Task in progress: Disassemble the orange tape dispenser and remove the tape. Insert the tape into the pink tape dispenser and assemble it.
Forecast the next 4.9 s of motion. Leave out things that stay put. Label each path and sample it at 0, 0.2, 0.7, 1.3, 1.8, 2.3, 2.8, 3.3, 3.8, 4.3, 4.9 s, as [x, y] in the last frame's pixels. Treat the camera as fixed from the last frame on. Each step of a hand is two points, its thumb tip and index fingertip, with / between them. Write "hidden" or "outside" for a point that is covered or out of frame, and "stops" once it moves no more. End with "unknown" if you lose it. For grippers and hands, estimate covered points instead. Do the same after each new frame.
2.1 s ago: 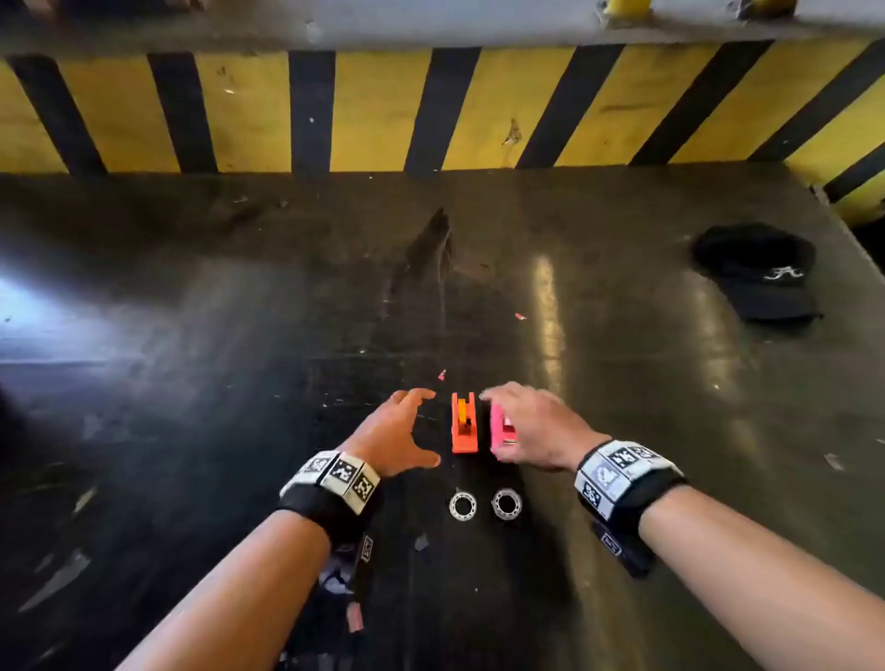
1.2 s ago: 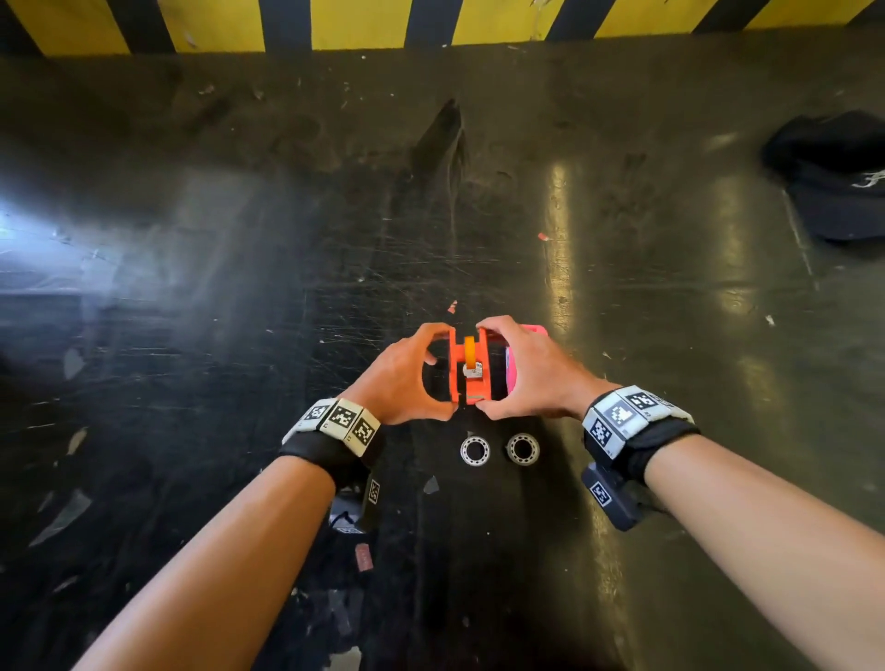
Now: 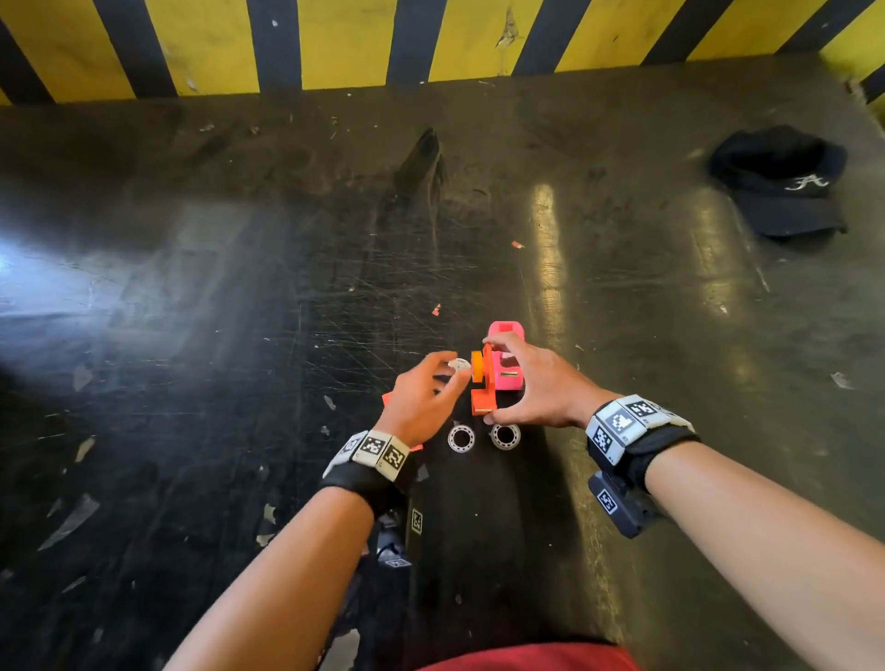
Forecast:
orange tape dispenser main half: [487, 382] [483, 390] [495, 384] [502, 390] [483, 390] [474, 398] [474, 382] [475, 383] [482, 379] [477, 370] [474, 387]
orange tape dispenser side half: [389, 404] [389, 404] [389, 404] [389, 404] [389, 404] [389, 404] [393, 425] [430, 375] [454, 404] [453, 402] [449, 439]
yellow tape roll: [477, 367] [473, 370] [433, 462] stops
clear tape roll: [460, 439] [460, 439] [460, 439] [460, 432] [463, 369] [469, 377] [469, 361] [468, 362] [478, 355] [468, 354] [463, 364]
left hand: [467, 370]/[458, 358] [476, 369]/[472, 360] [446, 464]/[430, 432] [476, 426]/[443, 425] [464, 384]/[460, 355] [455, 390]/[445, 350] [405, 461]/[407, 381] [450, 402]/[442, 333] [457, 408]/[454, 329] [461, 407]/[455, 333] [464, 358]/[464, 339]
right hand: [484, 422]/[485, 342] [483, 429]/[480, 349] [490, 421]/[497, 344] [498, 428]/[505, 349] [479, 432]/[478, 350] [472, 431]/[470, 362] [471, 410]/[472, 350] [475, 415]/[469, 347] [481, 407]/[477, 343] [474, 407]/[476, 338] [474, 423]/[471, 345]

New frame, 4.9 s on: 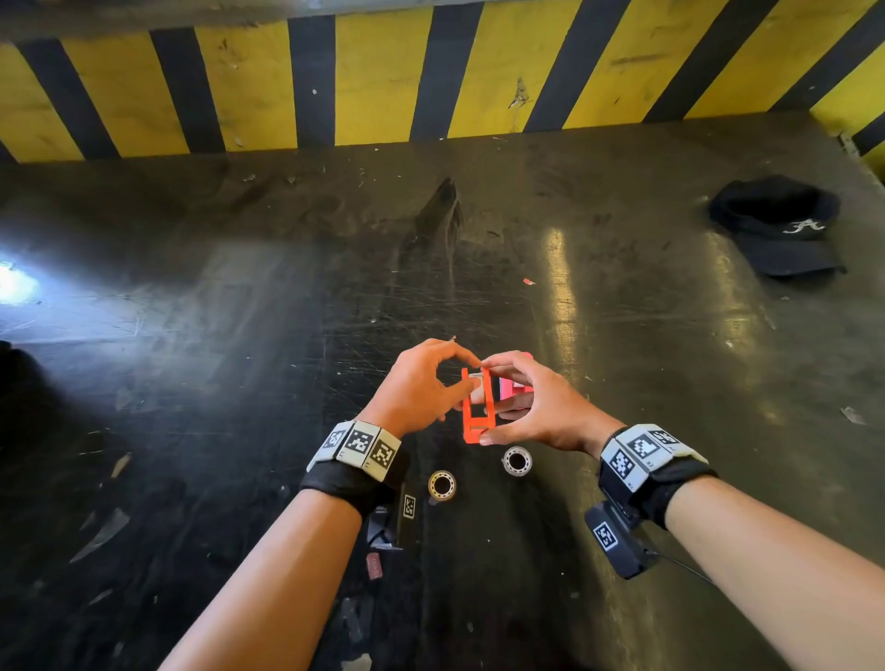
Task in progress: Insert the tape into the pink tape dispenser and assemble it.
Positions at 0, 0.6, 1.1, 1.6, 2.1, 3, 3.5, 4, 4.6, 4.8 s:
orange tape dispenser main half: [487, 410] [492, 409] [489, 413] [488, 409] [489, 402] [487, 400] [482, 381] [469, 378] [474, 367] [474, 367]
orange tape dispenser side half: [467, 410] [473, 408] [470, 413] [469, 405] [470, 401] [467, 398] [465, 380] [456, 378] [459, 364] [459, 364]
clear tape roll: [477, 387] [479, 391] [479, 394] [479, 389] [479, 386] [478, 388] [477, 368] [469, 371] stops
left hand: [478, 382]/[478, 365] [477, 379]/[476, 377] [477, 417]/[479, 417] [476, 422]/[480, 418] [468, 429]/[476, 417] [484, 437]/[473, 343] [465, 433]/[445, 356] [454, 433]/[441, 373] [468, 418]/[452, 354] [468, 419]/[453, 354]
right hand: [487, 444]/[484, 370] [485, 443]/[484, 369] [481, 446]/[483, 373] [485, 441]/[486, 371] [486, 437]/[487, 366] [486, 444]/[480, 367] [480, 422]/[483, 350] [471, 417]/[475, 353] [472, 418]/[473, 346] [491, 412]/[490, 331]

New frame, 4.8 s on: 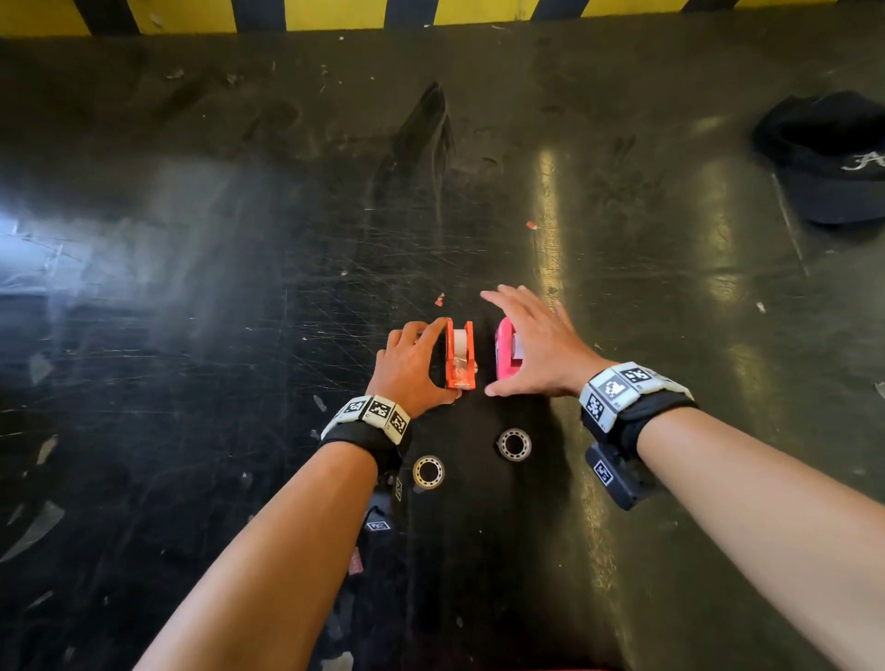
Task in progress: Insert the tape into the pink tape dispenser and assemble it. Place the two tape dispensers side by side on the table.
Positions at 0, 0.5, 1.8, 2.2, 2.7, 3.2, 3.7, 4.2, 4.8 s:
pink tape dispenser: [506, 351] [524, 356] [526, 363] [518, 371] [512, 359] [511, 351] stops
clear tape roll: [517, 346] [514, 342] [524, 350] [513, 355] [490, 346] [471, 343] [481, 367] [489, 396] [485, 412]
small clear plastic spool hub: hidden hidden hidden hidden hidden [480, 342] [490, 366] [499, 393] [508, 399]
left hand: [459, 396]/[441, 318] [450, 391]/[443, 302] [476, 366]/[437, 339] [498, 373]/[496, 330] [492, 367]/[489, 332] [474, 365]/[472, 323] [482, 390]/[479, 345] [489, 417]/[489, 371] [486, 432]/[486, 390]
right hand: [487, 392]/[487, 292] [515, 400]/[516, 311] [520, 406]/[526, 316] [518, 415]/[517, 316] [513, 409]/[512, 313] [503, 355]/[505, 312] [490, 367]/[494, 362] [493, 404]/[498, 402] [511, 404]/[519, 401]

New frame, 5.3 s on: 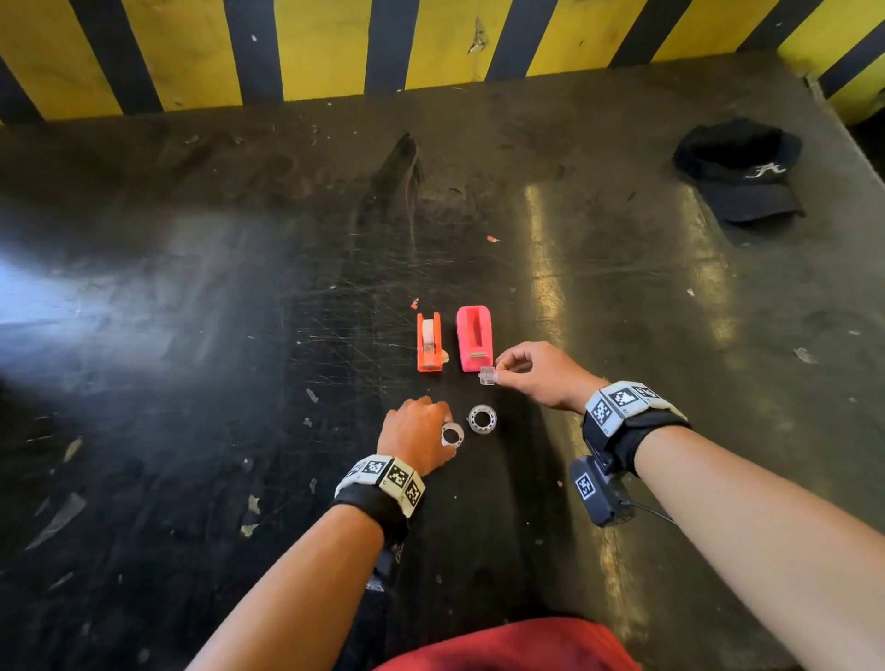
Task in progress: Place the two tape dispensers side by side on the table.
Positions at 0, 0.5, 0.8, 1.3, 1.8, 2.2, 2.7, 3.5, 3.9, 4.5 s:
pink tape dispenser: [474, 339] [474, 339] [474, 339] [474, 339] [474, 339] [474, 339] [474, 339] [470, 342] [465, 354] [459, 358]
clear tape roll: [481, 419] [487, 417] [465, 371] [447, 367] [452, 356] [456, 359] [461, 363] [457, 330] [464, 338] [459, 346]
small clear plastic spool hub: [487, 375] [502, 370] [505, 375] [466, 363] [465, 362] [467, 360] [469, 363] hidden hidden hidden
left hand: [455, 448]/[448, 417] [497, 427]/[475, 392] [477, 389]/[472, 357] [452, 384]/[449, 351] [447, 369]/[433, 325] [451, 371]/[450, 334] [456, 374]/[459, 346] [455, 342]/[453, 315] [459, 355]/[460, 319] [454, 348]/[448, 320]
right hand: [489, 379]/[496, 381] [504, 371]/[509, 373] [508, 376]/[514, 379] [468, 365]/[474, 368] [470, 363]/[469, 362] [466, 361]/[468, 359] [468, 365]/[469, 364] [470, 380]/[471, 308] [463, 394]/[464, 310] [461, 403]/[463, 325]

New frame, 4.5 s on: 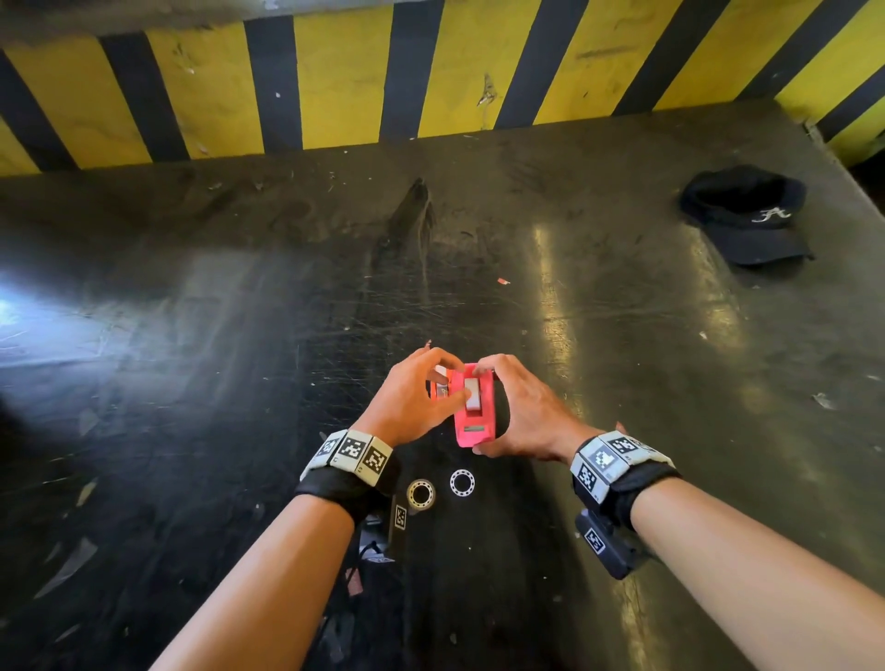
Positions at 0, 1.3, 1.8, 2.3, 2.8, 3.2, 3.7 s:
pink tape dispenser: [473, 405] [473, 411] [476, 406] [488, 399] [481, 386] stops
clear tape roll: [473, 394] [472, 399] [473, 395] [488, 390] [483, 378] stops
left hand: [469, 396]/[463, 368] [467, 407]/[467, 403] [471, 431]/[468, 426] [421, 426]/[448, 434] [418, 509]/[421, 459] [418, 513]/[425, 471] [414, 514]/[415, 479]
right hand: [475, 452]/[477, 372] [473, 457]/[473, 384] [471, 452]/[477, 383] [490, 445]/[491, 377] [484, 429]/[486, 368] [485, 429]/[491, 360] [462, 506]/[453, 477]

